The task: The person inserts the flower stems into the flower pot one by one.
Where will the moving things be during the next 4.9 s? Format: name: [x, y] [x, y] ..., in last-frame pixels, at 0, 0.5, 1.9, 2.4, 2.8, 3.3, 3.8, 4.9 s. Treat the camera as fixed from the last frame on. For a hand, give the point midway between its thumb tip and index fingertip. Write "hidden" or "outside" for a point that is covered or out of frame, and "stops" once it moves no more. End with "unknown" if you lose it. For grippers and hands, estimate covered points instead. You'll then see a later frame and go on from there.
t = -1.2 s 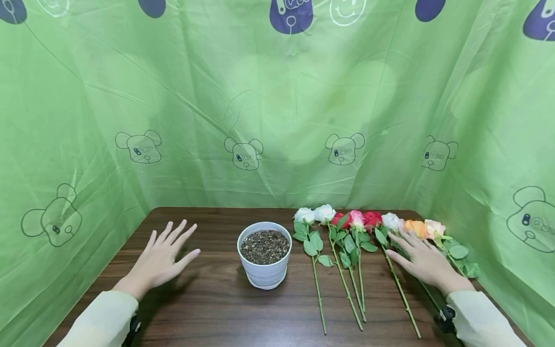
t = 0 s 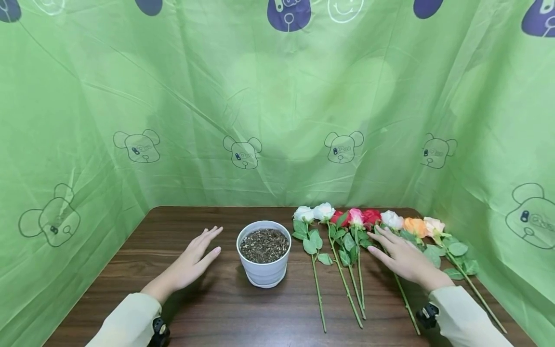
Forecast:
white rose with stem: [312, 254] [312, 254] [312, 254] [312, 254] [310, 252] [311, 241] [310, 211] [288, 156]
left hand: [217, 240] [234, 239] [245, 241] stops
right hand: [370, 242] [361, 244] [323, 263] [312, 272] [310, 275] [313, 265] [310, 238] [281, 194]

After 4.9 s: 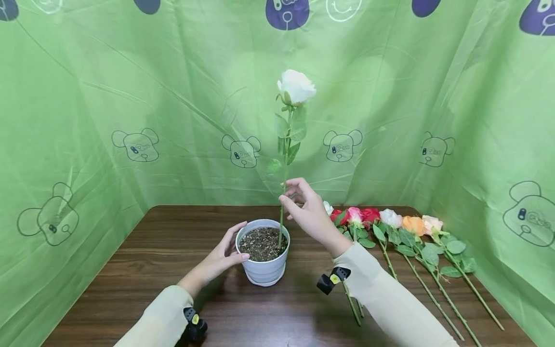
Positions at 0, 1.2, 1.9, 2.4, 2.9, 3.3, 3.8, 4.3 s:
white rose with stem: [287, 154] [257, 173] [247, 179] [244, 181] [248, 181] [245, 182] stops
right hand: [280, 193] [254, 202] [246, 211] [244, 218] [245, 220] stops

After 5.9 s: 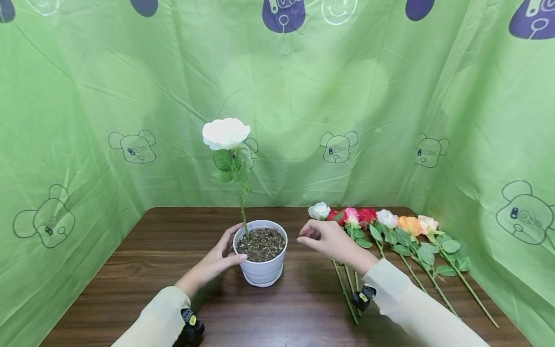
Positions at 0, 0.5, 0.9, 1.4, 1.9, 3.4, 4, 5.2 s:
white rose with stem: [331, 254] [331, 254] [331, 254] [326, 253] [323, 243] [302, 164] [285, 154] [262, 165]
right hand: [299, 240] [324, 262] [333, 269] [333, 270] [329, 262] [295, 199] [274, 192] [256, 199]

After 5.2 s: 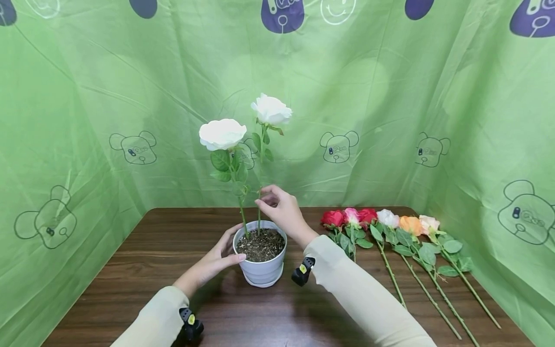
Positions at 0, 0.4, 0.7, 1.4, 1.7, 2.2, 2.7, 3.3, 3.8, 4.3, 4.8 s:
white rose with stem: [261, 166] [258, 171] [254, 177] stops
right hand: [255, 199] [252, 206] [252, 212] [253, 215] [254, 215] [254, 218] [254, 219] [252, 219] [251, 219] [252, 214] [258, 215]

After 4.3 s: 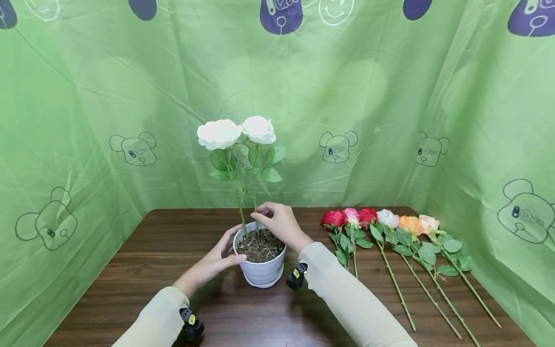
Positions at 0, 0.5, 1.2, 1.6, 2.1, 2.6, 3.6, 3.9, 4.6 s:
red rose with stem: [343, 254] [343, 254] [343, 254] [343, 254] [343, 254] [343, 254] [341, 256] [340, 254] [335, 238]
right hand: [252, 215] [258, 215] [284, 223] [302, 233] [322, 245] [341, 262] [348, 275] [347, 272] [339, 251]

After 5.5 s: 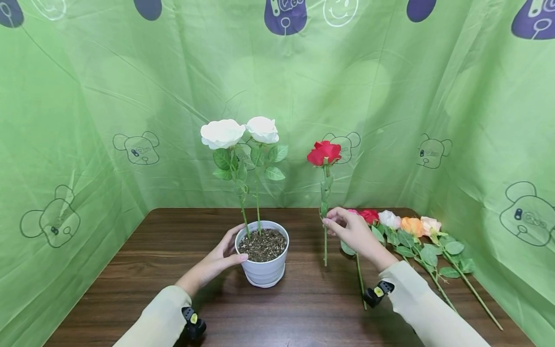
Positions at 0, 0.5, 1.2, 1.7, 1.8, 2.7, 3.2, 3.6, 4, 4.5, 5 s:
red rose with stem: [326, 197] [312, 174] [291, 174] [281, 186] [279, 188] [273, 190] [274, 190] [272, 193] stops
right hand: [324, 223] [308, 204] [285, 199] [277, 204] [277, 205] [272, 213] [271, 215] [268, 218] [268, 220] [268, 225] [268, 225]

